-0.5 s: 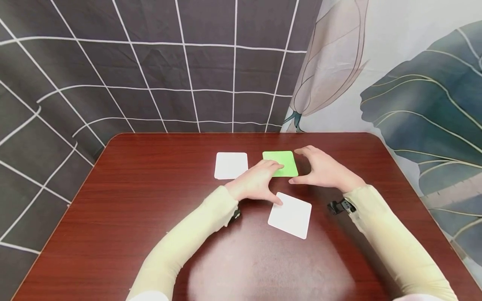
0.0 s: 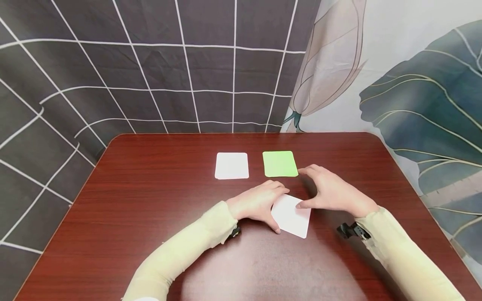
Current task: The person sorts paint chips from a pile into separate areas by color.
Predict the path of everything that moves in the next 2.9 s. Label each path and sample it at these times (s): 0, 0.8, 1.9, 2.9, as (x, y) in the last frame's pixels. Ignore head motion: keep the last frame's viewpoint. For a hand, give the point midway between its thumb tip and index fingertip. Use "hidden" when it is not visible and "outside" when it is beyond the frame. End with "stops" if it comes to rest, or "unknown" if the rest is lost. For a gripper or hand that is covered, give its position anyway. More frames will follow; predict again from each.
white square paint chip: (291, 216) (290, 214) (257, 175) (230, 166)
left hand: (288, 212) (289, 211) (256, 176) (226, 164)
right hand: (302, 189) (298, 215) (265, 176) (236, 165)

